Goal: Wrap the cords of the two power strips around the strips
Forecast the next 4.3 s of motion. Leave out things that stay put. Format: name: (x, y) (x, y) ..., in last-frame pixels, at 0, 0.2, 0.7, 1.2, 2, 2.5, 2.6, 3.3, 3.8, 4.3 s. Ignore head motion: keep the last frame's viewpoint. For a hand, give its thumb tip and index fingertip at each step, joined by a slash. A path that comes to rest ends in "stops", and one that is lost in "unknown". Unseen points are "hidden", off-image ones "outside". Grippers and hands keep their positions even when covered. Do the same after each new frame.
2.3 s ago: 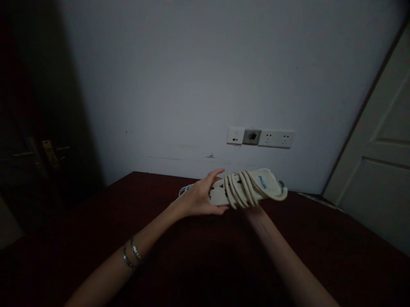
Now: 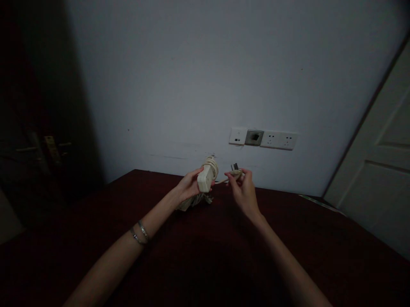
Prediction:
cream power strip with cord and plug: (208, 174) (211, 179) (215, 175) (217, 172) (216, 163) (218, 172) (219, 172) (212, 178) stops
left hand: (205, 168)/(213, 173) (212, 177)/(215, 181) (219, 178)/(209, 168) (224, 184)/(213, 162) (224, 182)/(210, 158) (223, 184)/(213, 166) (217, 179)/(214, 167) (211, 174)/(211, 173) stops
right hand: (230, 176)/(234, 170) (225, 183)/(227, 171) (226, 181)/(227, 165) (230, 179)/(229, 160) (231, 174)/(229, 158) (231, 175)/(230, 170) (232, 173)/(231, 169) (223, 178)/(224, 175) stops

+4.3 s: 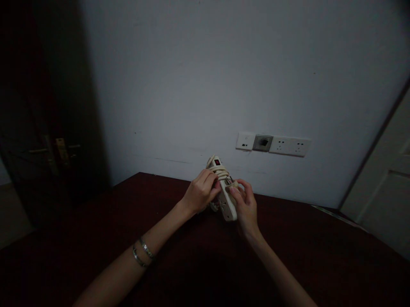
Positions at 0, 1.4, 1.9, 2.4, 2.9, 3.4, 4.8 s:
cream power strip with cord and plug: (222, 187) (212, 189) (206, 184) (208, 184) (205, 181) (208, 188) (216, 198)
left hand: (219, 183)/(220, 182) (203, 164)/(213, 170) (198, 160)/(207, 162) (204, 161)/(210, 165) (204, 166)/(204, 161) (202, 163)/(209, 164) (210, 169)/(221, 174)
right hand: (231, 188)/(235, 183) (232, 183)/(230, 181) (226, 189)/(224, 189) (227, 192)/(223, 193) (223, 191)/(221, 189) (228, 188)/(227, 188) (229, 199)/(232, 190)

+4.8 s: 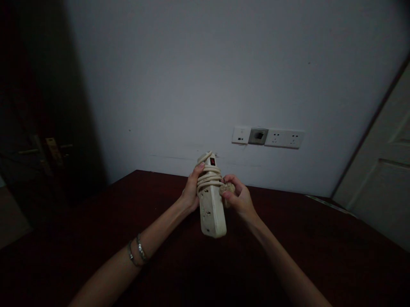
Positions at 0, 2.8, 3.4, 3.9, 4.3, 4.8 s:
cream power strip with cord and plug: (210, 192) (220, 192) (206, 181) (206, 181) (209, 187) (216, 188)
left hand: (204, 163)/(215, 168) (213, 169)/(216, 171) (203, 157)/(206, 159) (201, 155)/(207, 160) (205, 159)/(211, 162) (204, 158)/(213, 162)
right hand: (222, 192)/(225, 183) (236, 181)/(238, 179) (225, 186)/(227, 171) (229, 191)/(218, 174) (228, 180)/(232, 168) (233, 176)/(231, 179)

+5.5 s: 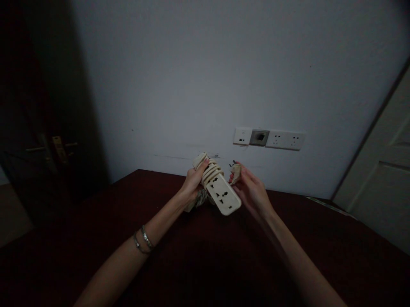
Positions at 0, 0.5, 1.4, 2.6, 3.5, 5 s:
cream power strip with cord and plug: (217, 182) (207, 184) (205, 182) (218, 177) (218, 175) (212, 175)
left hand: (209, 159)/(213, 166) (204, 159)/(209, 164) (206, 159)/(207, 162) (214, 176)/(217, 174) (212, 174)/(207, 165) (221, 175)/(215, 159)
right hand: (241, 170)/(236, 165) (218, 186)/(216, 170) (211, 190)/(219, 174) (227, 182)/(229, 171) (225, 184)/(228, 172) (223, 186)/(222, 171)

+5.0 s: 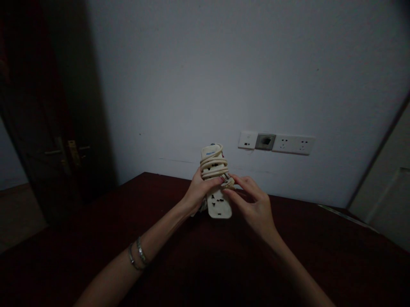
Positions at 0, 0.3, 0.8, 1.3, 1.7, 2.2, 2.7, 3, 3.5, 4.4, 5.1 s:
cream power strip with cord and plug: (216, 180) (217, 181) (223, 183) (223, 184) (224, 184) (223, 186) (224, 185) (223, 187) (223, 185) (226, 184) (224, 188)
left hand: (225, 179)/(219, 163) (224, 178)/(219, 166) (229, 179)/(225, 170) (232, 184)/(228, 172) (230, 184)/(227, 173) (227, 186)/(226, 175) (230, 184)/(226, 175) (226, 180)/(227, 179) (227, 180)/(225, 174) (227, 181)/(223, 173) (220, 187)/(222, 184)
right hand: (227, 191)/(226, 176) (225, 189)/(230, 174) (234, 187)/(239, 181) (237, 189)/(237, 179) (234, 188)/(234, 178) (232, 189)/(233, 175) (232, 190)/(233, 173) (231, 188)/(229, 172) (229, 188)/(231, 175) (234, 186)/(234, 174) (231, 187)/(230, 175)

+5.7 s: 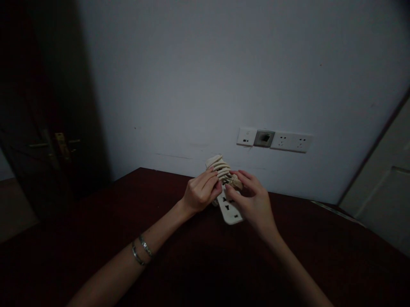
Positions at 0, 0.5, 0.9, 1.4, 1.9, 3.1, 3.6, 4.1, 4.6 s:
cream power strip with cord and plug: (225, 188) (227, 187) (226, 185) (225, 177) (228, 180) (227, 183) (227, 182) (230, 180) (236, 175)
left hand: (221, 188)/(222, 184) (220, 185)/(223, 182) (221, 182)/(221, 178) (224, 176)/(221, 155) (227, 175)/(226, 154) (225, 178)/(225, 158) (230, 178)/(230, 164) (232, 181)/(221, 175) (233, 183)/(225, 178)
right hand: (229, 186)/(229, 173) (229, 188)/(229, 173) (232, 187)/(233, 172) (238, 184)/(238, 166) (243, 185)/(243, 163) (230, 192)/(231, 169) (236, 185)/(234, 168) (237, 186)/(235, 172) (238, 193)/(240, 179)

